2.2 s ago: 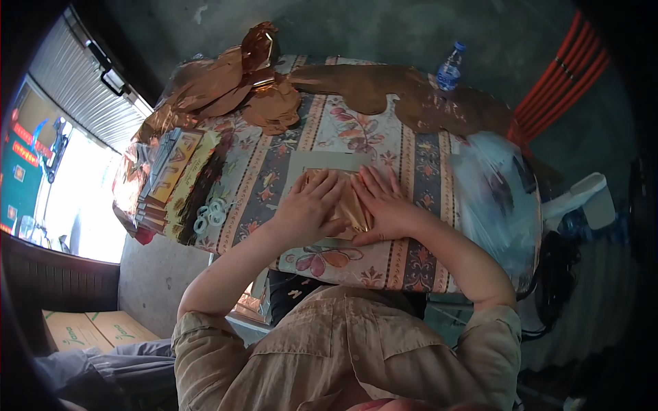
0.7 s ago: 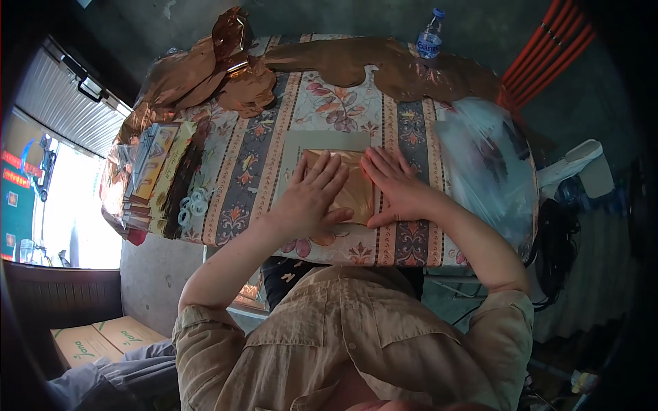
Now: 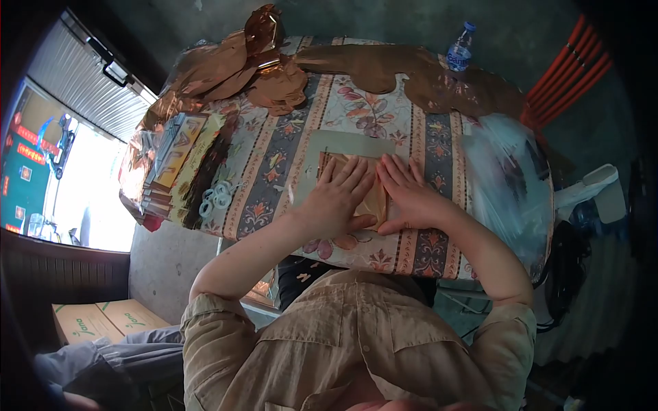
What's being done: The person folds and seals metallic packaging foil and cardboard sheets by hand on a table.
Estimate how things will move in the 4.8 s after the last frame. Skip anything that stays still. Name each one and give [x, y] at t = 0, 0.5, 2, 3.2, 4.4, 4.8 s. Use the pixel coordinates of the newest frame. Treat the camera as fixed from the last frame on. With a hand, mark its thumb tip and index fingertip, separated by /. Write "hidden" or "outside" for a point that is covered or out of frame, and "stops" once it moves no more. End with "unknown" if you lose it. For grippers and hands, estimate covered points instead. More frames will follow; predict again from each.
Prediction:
clear packet with gold foil and backing card: [347, 182] [349, 186] [369, 179] [372, 178] [373, 173] [367, 167]
left hand: [371, 220]/[371, 173] [360, 188]/[359, 138] [371, 233]/[387, 198] [371, 226]/[371, 209] [365, 244]/[372, 226] [364, 247]/[371, 228]
right hand: [382, 235]/[382, 163] [383, 236]/[385, 163] [411, 222]/[412, 196] [402, 213]/[408, 211] [391, 218]/[395, 219] [389, 212]/[392, 212]

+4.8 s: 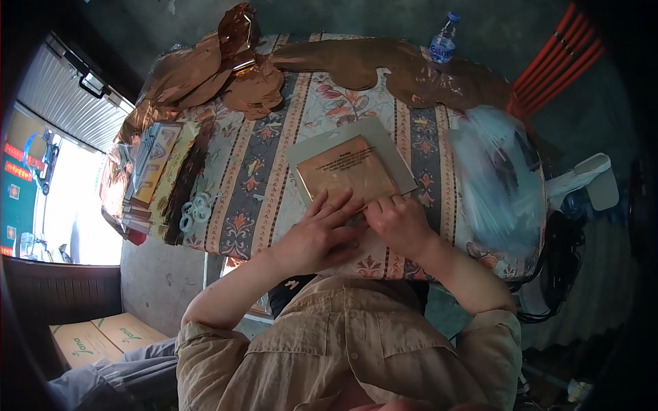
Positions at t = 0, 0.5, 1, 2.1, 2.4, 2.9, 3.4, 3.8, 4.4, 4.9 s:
thin translucent plastic straw: hidden hidden hidden [511, 175] [444, 225] [418, 188] [410, 171] [403, 172] [400, 172] [406, 190]
left hand: [351, 255]/[357, 234] [351, 253]/[370, 222] [359, 236]/[370, 201] [383, 201]/[378, 197] [380, 198]/[375, 195] [382, 198]/[374, 195] [381, 204]/[375, 199] [268, 183]/[266, 169] [354, 214]/[356, 190] [351, 212]/[355, 189]
right hand: [376, 216]/[379, 215] [390, 209]/[391, 192] [387, 206]/[396, 197] [515, 191]/[518, 191] [449, 231]/[454, 229] [425, 203]/[430, 204] [411, 191]/[415, 186] [412, 195]/[413, 186] [412, 193]/[414, 189] [375, 234]/[371, 227]

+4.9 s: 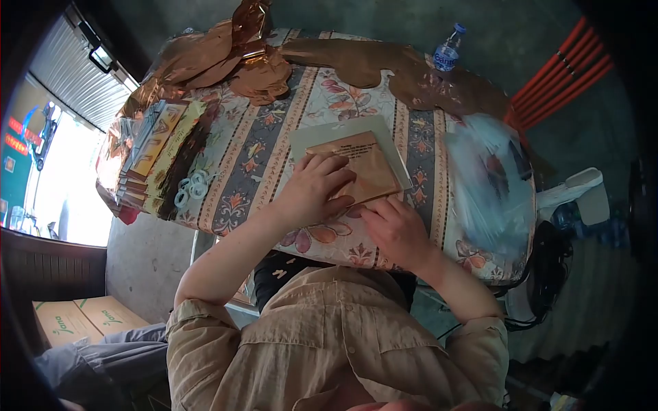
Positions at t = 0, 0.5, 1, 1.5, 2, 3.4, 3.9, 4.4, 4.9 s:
clear packet with gold foil and backing card: [351, 166] [350, 168] [351, 165] [352, 171] [347, 186] [352, 184] stops
left hand: [346, 200]/[352, 178] [346, 202]/[351, 179] [346, 202]/[352, 180] [345, 208]/[351, 186] [321, 242]/[324, 224] [307, 237]/[313, 227] [304, 227]/[307, 220] [310, 216]/[308, 209] [294, 207]/[295, 198]
right hand: [369, 223]/[365, 215] [365, 220]/[366, 218] [370, 229]/[366, 223] [431, 295]/[441, 298] [404, 248]/[403, 224] [402, 230]/[407, 228] [403, 224]/[405, 222] [397, 216]/[407, 214] [400, 213]/[404, 204]

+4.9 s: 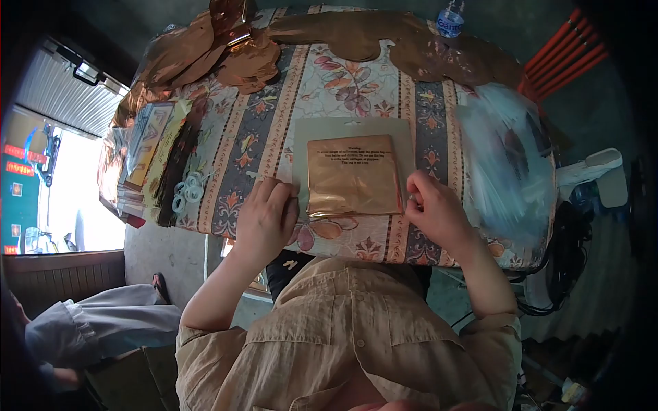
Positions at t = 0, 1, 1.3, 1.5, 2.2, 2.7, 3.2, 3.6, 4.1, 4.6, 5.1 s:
left hand: [293, 203]/[292, 193] [353, 183]/[362, 166] [356, 188]/[375, 166] [356, 191]/[376, 167] [357, 190]/[376, 167] [356, 199]/[375, 167] [357, 197]/[375, 165] [355, 196]/[374, 165] [329, 194]/[345, 161] [327, 194]/[343, 159] [296, 209]/[311, 181]
right hand: [411, 200]/[414, 190] [418, 201]/[414, 186] [418, 200]/[417, 194] [421, 201]/[420, 194] [417, 208]/[419, 199] [386, 204]/[390, 200] [381, 224]/[382, 219] [382, 240]/[373, 225] [363, 218]/[353, 200] [360, 238]/[349, 221] [364, 230]/[356, 212]

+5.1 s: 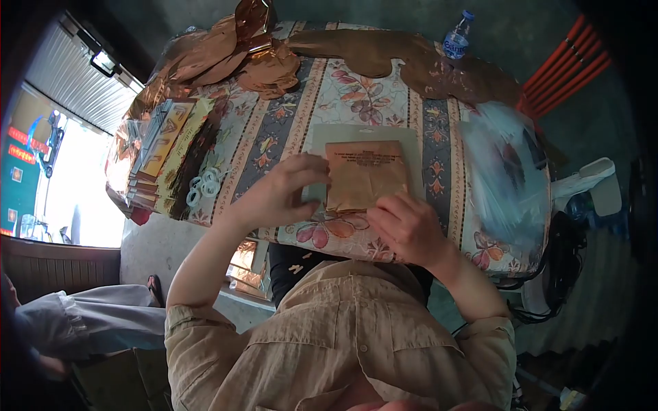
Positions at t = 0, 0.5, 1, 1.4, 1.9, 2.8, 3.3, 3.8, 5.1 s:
left hand: [313, 207]/[329, 182] [313, 212]/[323, 189] [314, 218]/[322, 207] [306, 221]/[317, 208] [305, 224]/[319, 211] [319, 232]/[322, 219] [318, 228]/[323, 208] [320, 223]/[324, 203] [323, 229]/[324, 207]
right hand: [376, 229]/[370, 212] [378, 215]/[374, 201] stops

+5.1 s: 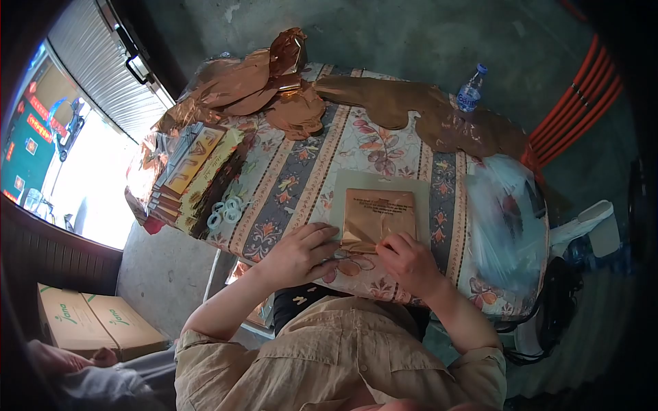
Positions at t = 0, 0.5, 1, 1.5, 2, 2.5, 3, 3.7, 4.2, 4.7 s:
left hand: [333, 266]/[336, 247] [332, 265]/[340, 247] [332, 264]/[336, 247] [331, 264]/[338, 247] [332, 263]/[340, 247] [335, 259]/[338, 249] [341, 256]/[348, 244] [336, 257]/[346, 245] [361, 263]/[374, 237] [369, 259]/[376, 229]
right hand: [386, 258]/[381, 249] [386, 257]/[381, 249] [388, 257]/[382, 249] [386, 257]/[382, 250] [387, 257]/[383, 249] [387, 257]/[383, 250] [387, 257]/[384, 252] [406, 261]/[404, 251] [415, 260]/[419, 244] [421, 262]/[424, 256]

